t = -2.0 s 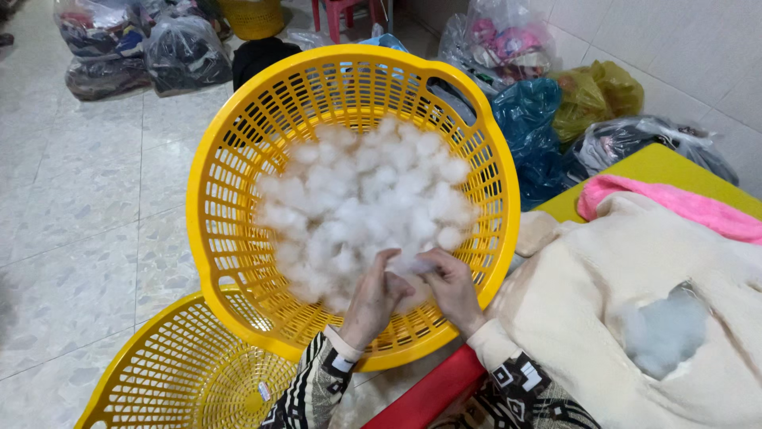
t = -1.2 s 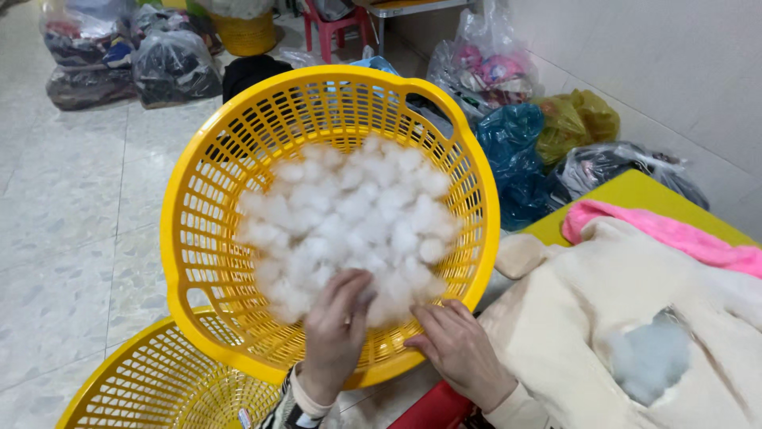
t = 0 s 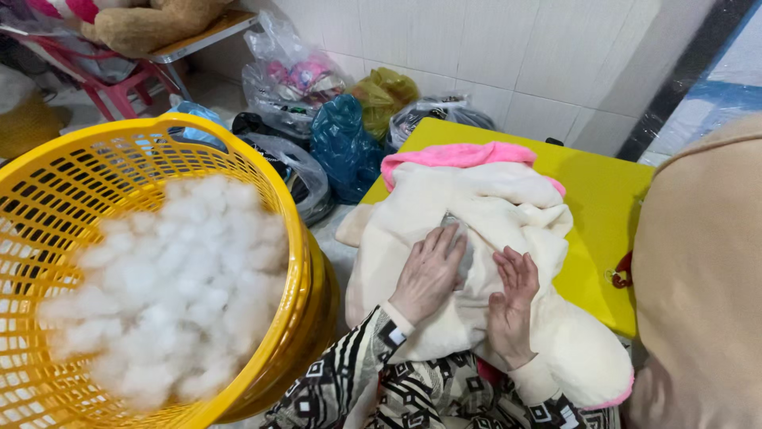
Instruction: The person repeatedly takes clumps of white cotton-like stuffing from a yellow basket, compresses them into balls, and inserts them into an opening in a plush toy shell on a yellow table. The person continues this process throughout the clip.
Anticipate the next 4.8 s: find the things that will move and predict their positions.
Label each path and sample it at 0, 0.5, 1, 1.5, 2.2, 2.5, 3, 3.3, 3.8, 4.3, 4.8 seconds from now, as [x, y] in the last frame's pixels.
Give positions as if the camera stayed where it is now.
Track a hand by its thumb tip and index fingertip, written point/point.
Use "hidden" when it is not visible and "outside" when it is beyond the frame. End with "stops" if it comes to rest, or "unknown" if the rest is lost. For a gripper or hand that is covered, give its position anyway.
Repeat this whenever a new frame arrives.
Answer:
cream and pink plush toy shell: [474, 262] [479, 254] [476, 253] [472, 253] [479, 252] [479, 251] [470, 234] stops
clump of white stuffing: [460, 256] [466, 249] [454, 242] [432, 228] [417, 213] [290, 162] [101, 319] [164, 359] [183, 370] [178, 332] [202, 319]
left hand: [452, 278]/[461, 230] [450, 258]/[458, 248] [430, 238]/[430, 225] [444, 283]/[390, 188] [426, 206]/[425, 196] [278, 161]/[289, 147] [116, 317]/[99, 296] [151, 369]/[153, 338] [157, 364]/[157, 349] [145, 346]/[111, 327] outside
right hand: [493, 288]/[528, 252] [454, 286]/[500, 228] [448, 290]/[498, 230] [430, 284]/[463, 220] [447, 253]/[443, 241] [451, 260]/[452, 241] [350, 267]/[345, 225] [161, 352]/[145, 295] [124, 205]/[103, 187] [147, 357]/[125, 325] [196, 331]/[176, 327]

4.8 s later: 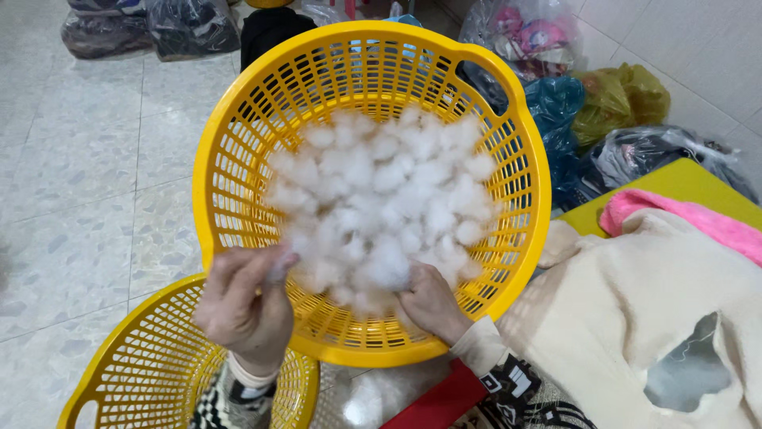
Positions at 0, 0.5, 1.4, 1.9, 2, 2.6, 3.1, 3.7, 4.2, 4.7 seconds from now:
clump of white stuffing: [385, 267] [393, 278] [398, 265] [394, 278] [389, 276] [412, 287] [402, 286] [410, 295] [386, 284] [399, 290]
left hand: [283, 259]/[281, 253] [395, 241]/[402, 205] [361, 228]/[358, 165] [386, 304]/[384, 245] [380, 303]/[380, 252] [387, 320]/[410, 287] [400, 310]/[387, 252] [396, 314]/[405, 275] [395, 293]/[397, 271] [383, 298]/[389, 292]
right hand: [398, 288]/[381, 272] [402, 295]/[393, 277] [403, 282]/[401, 254] [387, 328]/[374, 292] [400, 315]/[385, 272] [456, 271]/[450, 266] [432, 264]/[427, 238] [510, 302]/[517, 293] [395, 323]/[384, 261] [413, 299]/[402, 283]

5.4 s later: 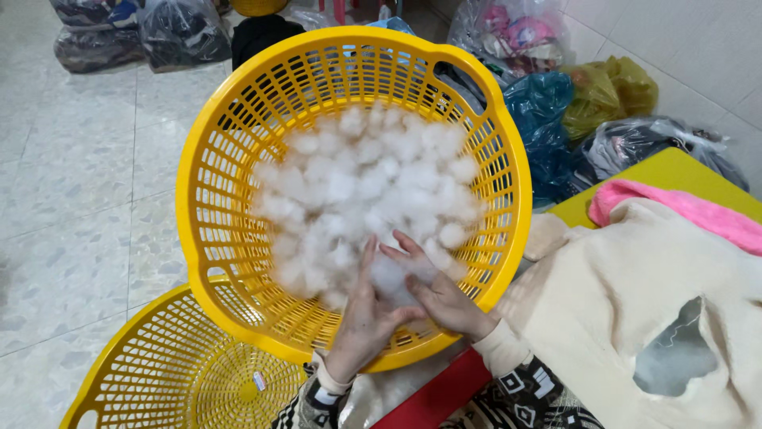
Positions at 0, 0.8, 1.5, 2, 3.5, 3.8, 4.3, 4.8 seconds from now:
clump of white stuffing: [396, 274] [368, 252] [384, 262] [375, 272] [351, 257] [384, 273] [398, 258] [405, 252]
left hand: [405, 306]/[372, 245] [360, 275]/[333, 253] [269, 259]/[232, 223] [343, 269]/[345, 262] [349, 275]/[330, 240] [349, 275]/[354, 266] [347, 232]/[328, 178] [311, 224]/[316, 213]
right hand: [407, 277]/[389, 252] [393, 297]/[399, 222] [397, 269]/[393, 258] [398, 269]/[397, 264] [374, 247]/[370, 207] [396, 257]/[393, 259] [413, 263]/[419, 223] [414, 263]/[420, 225]

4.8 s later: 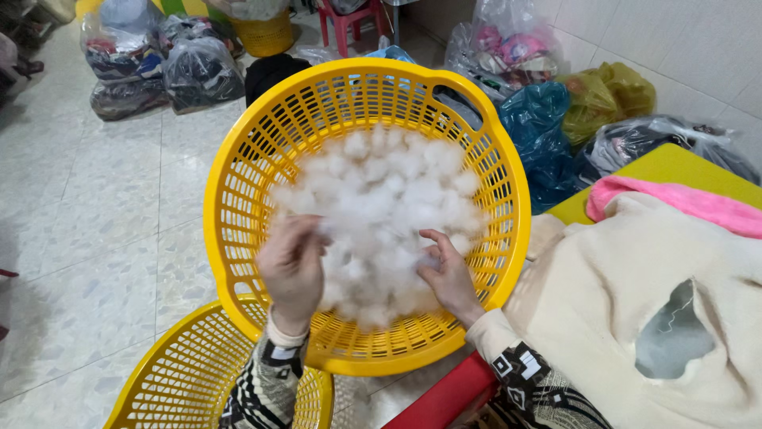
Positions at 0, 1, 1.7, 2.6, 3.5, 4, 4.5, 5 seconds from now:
cream and pink plush toy shell: [650, 310] [650, 310] [650, 310] [650, 310] [759, 386] [731, 372] [727, 377] outside
clump of white stuffing: [408, 260] [398, 277] [381, 269] hidden hidden hidden hidden hidden
clump of white stuffing: [673, 348] [673, 348] [673, 348] [673, 348] [673, 348] [686, 323] [728, 352] [654, 312]
left hand: [316, 235]/[320, 224] [385, 299]/[382, 280] [363, 269]/[362, 265] [445, 342]/[432, 283] [693, 379]/[720, 363] [690, 381]/[709, 348] [696, 328]/[723, 317] [636, 300]/[653, 286]
right hand: [417, 270]/[420, 234] [462, 220]/[455, 213] [405, 260]/[404, 235] [476, 381]/[476, 330] outside outside outside outside

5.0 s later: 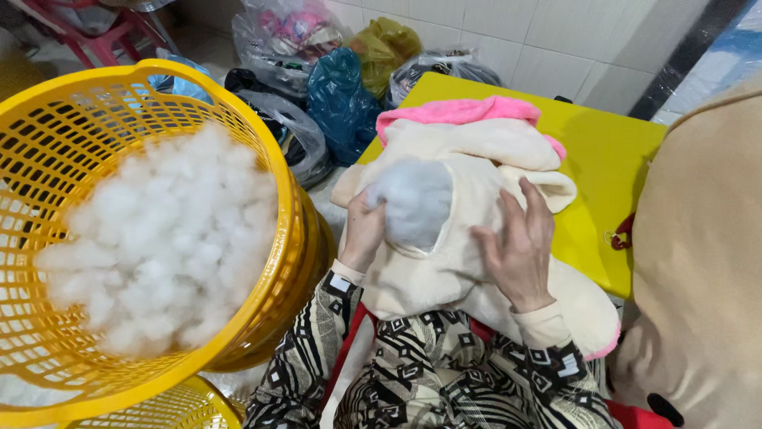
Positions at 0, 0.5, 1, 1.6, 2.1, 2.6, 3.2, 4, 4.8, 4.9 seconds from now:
cream and pink plush toy shell: [469, 226] [470, 228] [481, 227] [451, 195] stops
clump of white stuffing: [412, 203] [425, 206] [327, 146] [143, 284] [92, 334] [82, 328] [165, 263] [185, 284] [186, 299] [167, 298]
left hand: [390, 199]/[396, 183] [429, 261]/[382, 175] [345, 154]/[343, 141] [132, 294]/[128, 269] [97, 346]/[92, 324] [96, 332]/[59, 317] [158, 300]/[122, 273] outside [123, 294]/[115, 287] [54, 312]/[44, 306]
right hand: [476, 228]/[505, 194] [434, 221]/[465, 156] [467, 220]/[493, 167] [224, 268]/[206, 199] [167, 170]/[165, 172] [211, 217]/[166, 173] [164, 274]/[134, 242] [205, 275]/[179, 266] [178, 294]/[170, 290] [187, 287]/[176, 283]

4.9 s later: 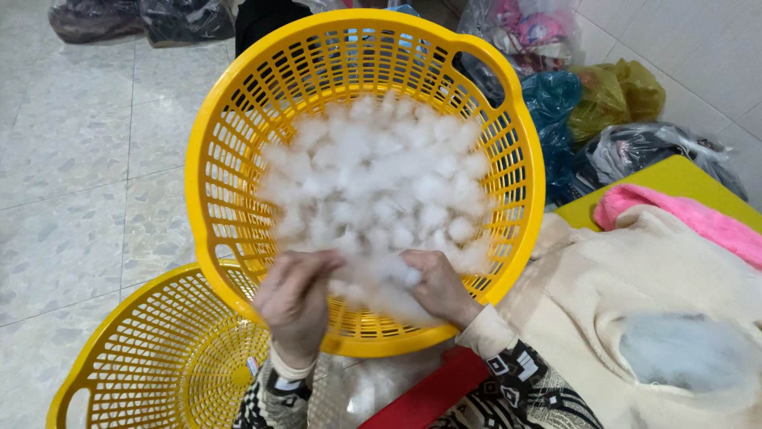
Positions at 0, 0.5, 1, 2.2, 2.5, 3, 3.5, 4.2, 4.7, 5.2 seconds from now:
clump of white stuffing: [383, 284] [392, 253] [395, 286] [381, 273] [361, 272] [378, 265] [373, 274] [348, 262] [364, 266] [387, 294]
left hand: [327, 262]/[330, 256] [393, 276]/[349, 210] [371, 286]/[381, 260] [361, 269]/[348, 252] [304, 262]/[305, 254] [309, 246]/[297, 212] [372, 282]/[357, 243] [340, 260]/[325, 247] [360, 278]/[343, 239] [367, 289]/[380, 269]
right hand: [396, 280]/[387, 268] [410, 251]/[415, 222] [427, 244]/[414, 243] [379, 276]/[370, 262] [385, 275]/[373, 265] [380, 270]/[378, 252] [385, 277]/[387, 226] [470, 227]/[473, 208] [390, 285]/[392, 221] [406, 256]/[405, 255]

